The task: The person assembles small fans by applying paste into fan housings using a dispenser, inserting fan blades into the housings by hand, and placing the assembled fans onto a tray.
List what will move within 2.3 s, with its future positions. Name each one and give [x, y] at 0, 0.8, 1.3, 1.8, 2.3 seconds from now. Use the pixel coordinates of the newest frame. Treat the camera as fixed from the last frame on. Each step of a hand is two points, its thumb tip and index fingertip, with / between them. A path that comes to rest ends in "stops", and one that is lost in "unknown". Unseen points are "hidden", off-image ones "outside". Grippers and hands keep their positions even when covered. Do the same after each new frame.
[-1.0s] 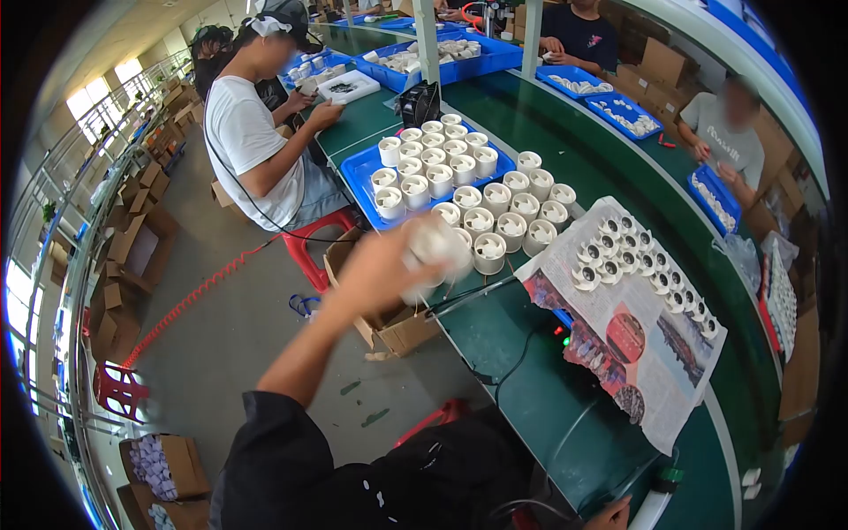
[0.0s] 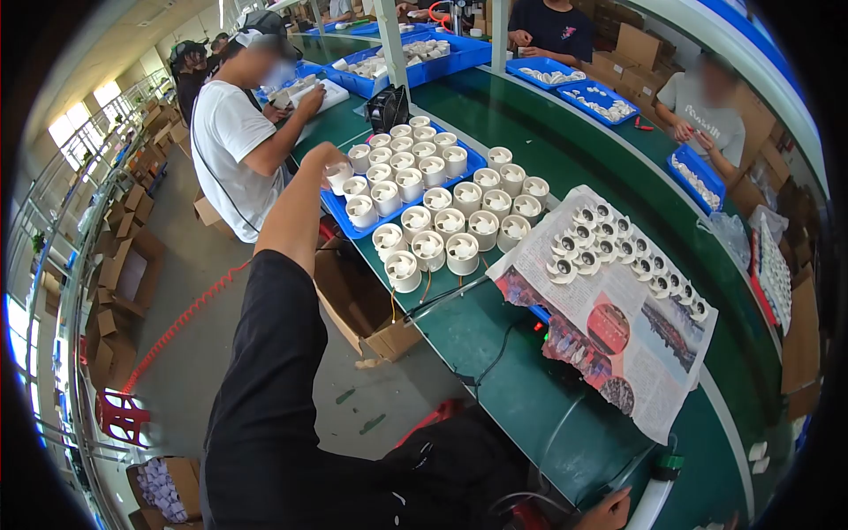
left hand: [350, 163]/[333, 171] [334, 154]/[323, 146] [523, 400]/[505, 421] [538, 416]/[518, 429] [543, 419]/[521, 428]
right hand: [630, 486]/[610, 503] [623, 491]/[609, 503] [626, 492]/[611, 503] outside [708, 529]/[715, 525]

